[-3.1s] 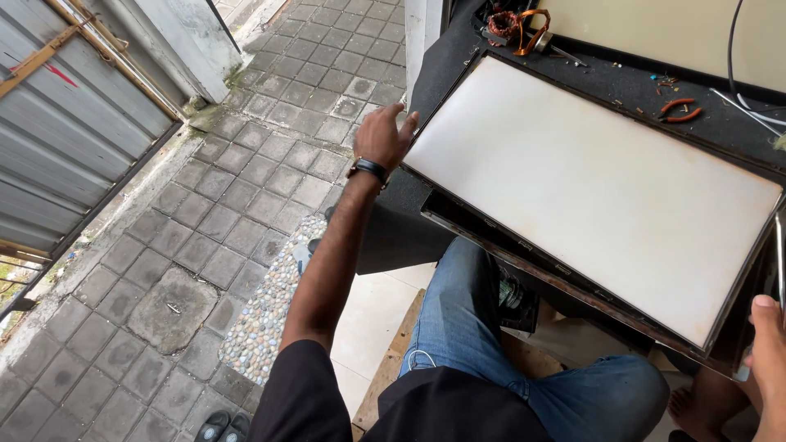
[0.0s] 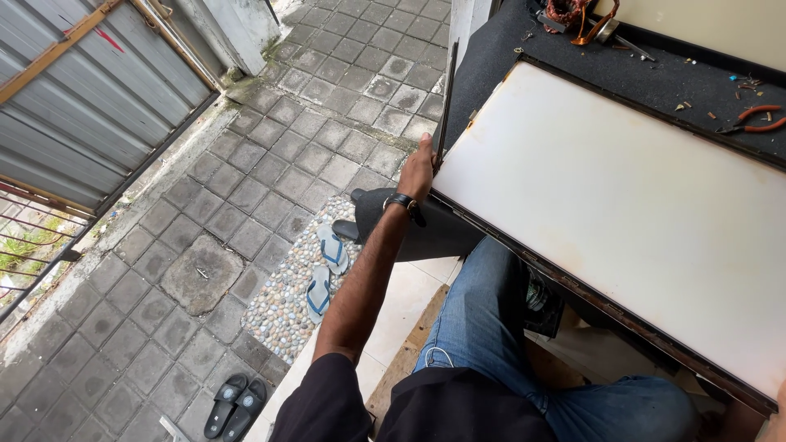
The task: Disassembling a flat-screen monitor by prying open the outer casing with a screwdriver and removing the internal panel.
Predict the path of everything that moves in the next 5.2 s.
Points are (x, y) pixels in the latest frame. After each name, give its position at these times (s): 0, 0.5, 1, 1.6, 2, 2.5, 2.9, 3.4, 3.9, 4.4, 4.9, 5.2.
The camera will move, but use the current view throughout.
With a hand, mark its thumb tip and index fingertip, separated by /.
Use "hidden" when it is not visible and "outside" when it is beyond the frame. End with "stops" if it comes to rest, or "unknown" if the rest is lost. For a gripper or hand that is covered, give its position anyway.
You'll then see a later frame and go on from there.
white monitor panel with black frame: (639, 221) (631, 222) (628, 216) (614, 199) (617, 201) (617, 197) (618, 198) (616, 199) (619, 195) (628, 201) (651, 193) (665, 189)
long screwdriver with yellow-black handle: hidden hidden (759, 422) outside outside outside outside outside outside outside outside outside
left hand: (429, 133)/(435, 170) (438, 137)/(442, 167) (451, 137)/(431, 163) (657, 367)/(724, 327) (668, 335)/(727, 325) (660, 330)/(722, 325) (655, 330)/(716, 326) (653, 332)/(712, 328) (655, 330)/(713, 327) (651, 328)/(693, 332) (708, 328)/(724, 313) (740, 317)/(751, 300)

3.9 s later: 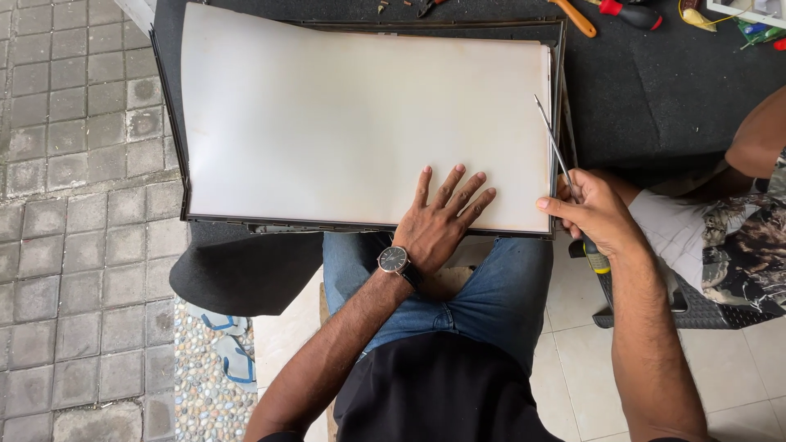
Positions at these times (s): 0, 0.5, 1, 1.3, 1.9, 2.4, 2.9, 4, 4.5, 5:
white monitor panel with black frame: (368, 128) (375, 131) (378, 117) (380, 111) (383, 114) (382, 118) (386, 125) (392, 139) (399, 147) (413, 129)
long screwdriver with yellow-black handle: (570, 185) (609, 229) (570, 274) (556, 278) (552, 288) (563, 304) (548, 276) (674, 292) (592, 289) (580, 234)
left hand: (465, 219)/(493, 190) (459, 222)/(483, 205) (485, 200)/(486, 181) (494, 180)/(492, 161) (500, 181)/(487, 170) (498, 186)/(495, 177) (501, 181)/(508, 166) (480, 213)/(499, 202) (503, 196)/(504, 180) (523, 159)/(525, 141)
right hand: (539, 204)/(561, 199) (599, 233)/(594, 244) (574, 283)/(553, 290) (553, 283)/(538, 290) (549, 285)/(531, 290) (559, 293)/(535, 292) (543, 269)/(528, 261) (608, 262)/(645, 282) (589, 282)/(566, 288) (578, 233)/(564, 221)

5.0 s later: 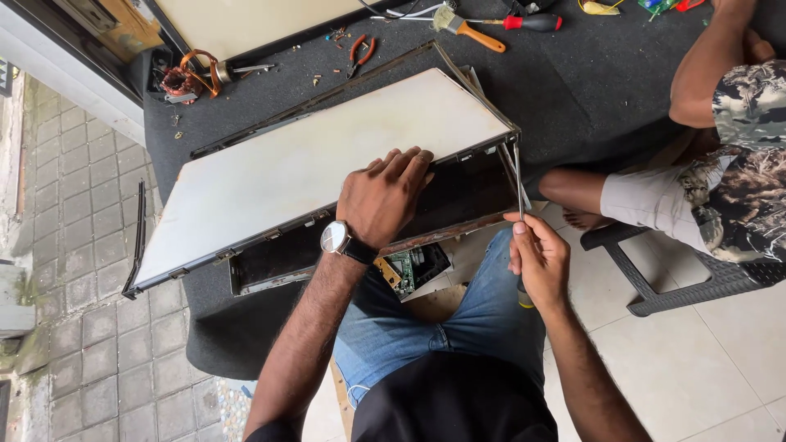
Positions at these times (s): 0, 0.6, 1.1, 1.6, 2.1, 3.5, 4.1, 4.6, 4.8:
white monitor panel with black frame: (325, 174) (324, 171) (319, 171) (318, 177) (321, 182) (325, 195) (315, 178) stops
long screwdriver with yellow-black handle: (521, 226) (509, 214) (500, 206) (498, 215) (490, 227) (491, 279) (473, 320) (476, 247) (473, 245)
left hand: (428, 174)/(427, 158) (424, 169)/(426, 154) (419, 171)/(423, 154) (423, 178)/(424, 161) (430, 192)/(429, 178) (435, 213)/(434, 194) (424, 177)/(415, 168) (421, 180)/(422, 164) (421, 181)/(422, 164)
right hand: (517, 225)/(505, 217) (505, 210)/(495, 198) (499, 202)/(485, 200) (505, 184)/(483, 196) (498, 156)/(493, 193) (496, 189)/(501, 228) (469, 329)/(459, 347) (478, 259)/(466, 291) (472, 259)/(463, 289)

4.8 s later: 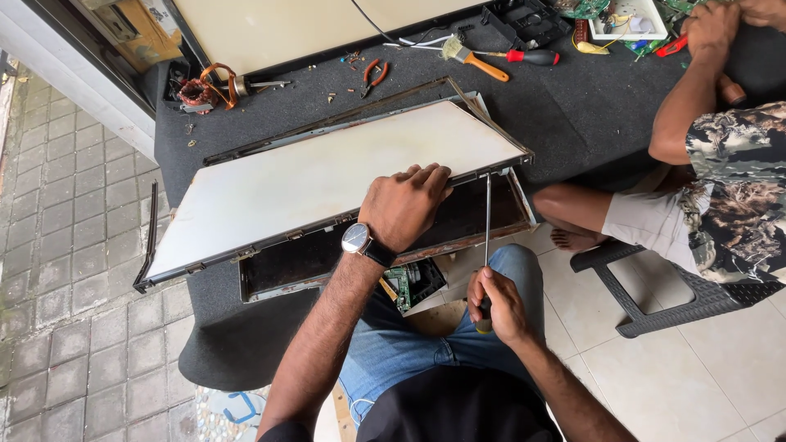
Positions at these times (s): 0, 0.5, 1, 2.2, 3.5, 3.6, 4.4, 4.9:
white monitor panel with black frame: (341, 184) (341, 186) (340, 186) (341, 199) (345, 203) (346, 204) (346, 205) (328, 206)
long screwdriver with yellow-black handle: (486, 257) (486, 257) (485, 256) (506, 286) (463, 286) (449, 275) (453, 266) (494, 256)
left hand: (445, 192)/(445, 176) (443, 193)/(445, 177) (442, 191)/(444, 177) (444, 209)/(448, 190) (455, 218)/(461, 198) (459, 218)/(466, 199) (458, 216)/(464, 195) (432, 207)/(442, 185)
right hand: (486, 269)/(477, 299) (485, 270)/(476, 298) (484, 267)/(475, 298) (499, 288)/(493, 316) (459, 275)/(441, 304) (444, 268)/(428, 290) (436, 259)/(427, 280) (485, 254)/(481, 280)

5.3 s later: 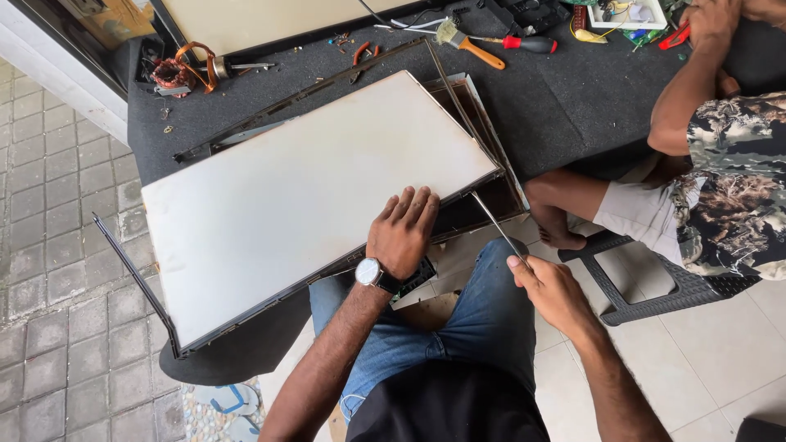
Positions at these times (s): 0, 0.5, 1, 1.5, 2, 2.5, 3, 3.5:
long screwdriver with yellow-black handle: (521, 258) (508, 262) (514, 265) (516, 264) (490, 271) (490, 271) (483, 266) (479, 266)
left hand: (427, 214)/(436, 197) (462, 203)/(464, 186) (459, 204)/(464, 197) stops
right hand: (513, 258)/(523, 289) (508, 262)/(509, 296) (508, 265)/(511, 294) (512, 264)/(511, 290) (489, 269)/(481, 290) (489, 272)/(480, 291) (483, 268)/(474, 288) (478, 269)/(468, 286)

